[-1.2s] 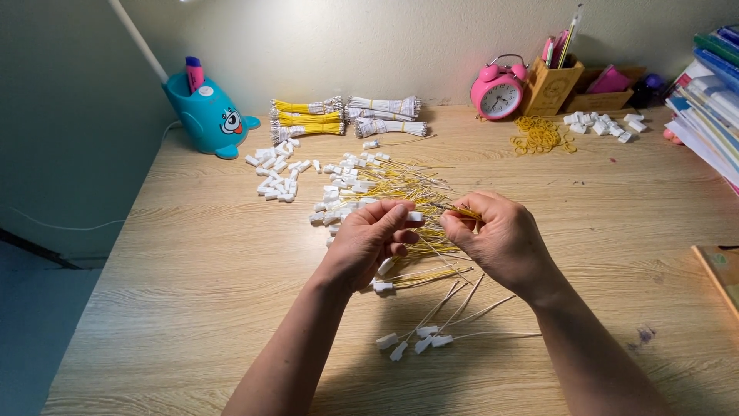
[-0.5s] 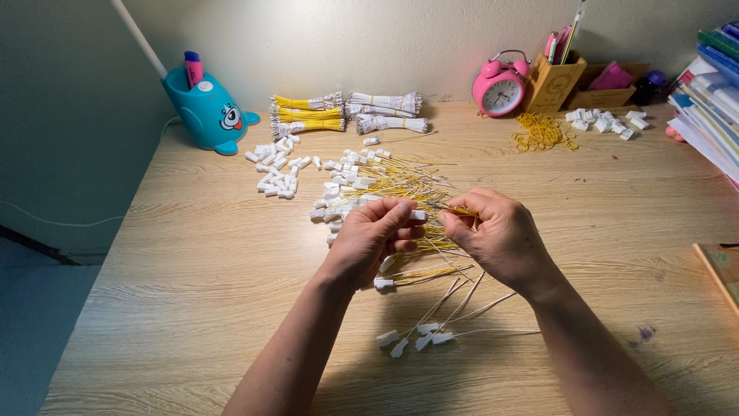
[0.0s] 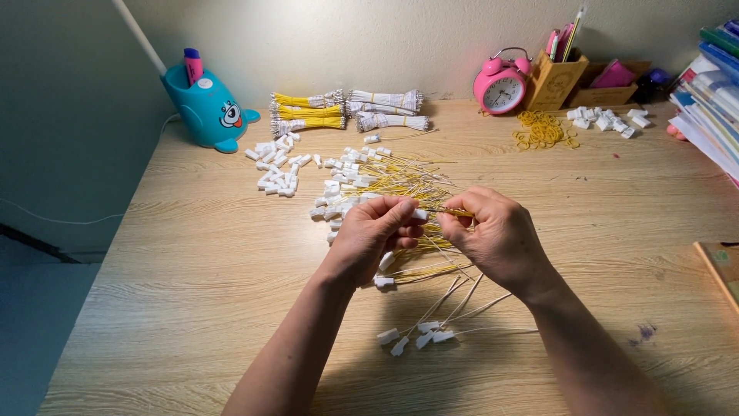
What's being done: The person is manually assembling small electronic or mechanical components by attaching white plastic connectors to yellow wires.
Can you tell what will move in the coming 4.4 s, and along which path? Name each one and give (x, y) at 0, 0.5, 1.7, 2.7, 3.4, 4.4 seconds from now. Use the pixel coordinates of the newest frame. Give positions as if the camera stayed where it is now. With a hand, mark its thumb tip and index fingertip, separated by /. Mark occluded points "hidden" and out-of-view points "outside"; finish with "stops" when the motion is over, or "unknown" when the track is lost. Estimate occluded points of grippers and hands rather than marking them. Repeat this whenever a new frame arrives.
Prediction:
bunch of yellow wires: (458, 213) (462, 216) (534, 202) (458, 193) (456, 199) (447, 207)
white connector with white wire: (400, 346) (400, 346) (398, 336) (401, 205) (403, 208) (412, 214)
left hand: (414, 201)/(418, 203) (418, 206)/(419, 207) (398, 347)/(395, 338) (399, 204)/(403, 193) (395, 206)/(402, 196) (405, 211)/(410, 202)
right hand: (441, 217)/(439, 215) (438, 216)/(435, 210) (517, 202)/(520, 214) (440, 194)/(443, 203) (438, 206)/(445, 216) (431, 213)/(429, 214)

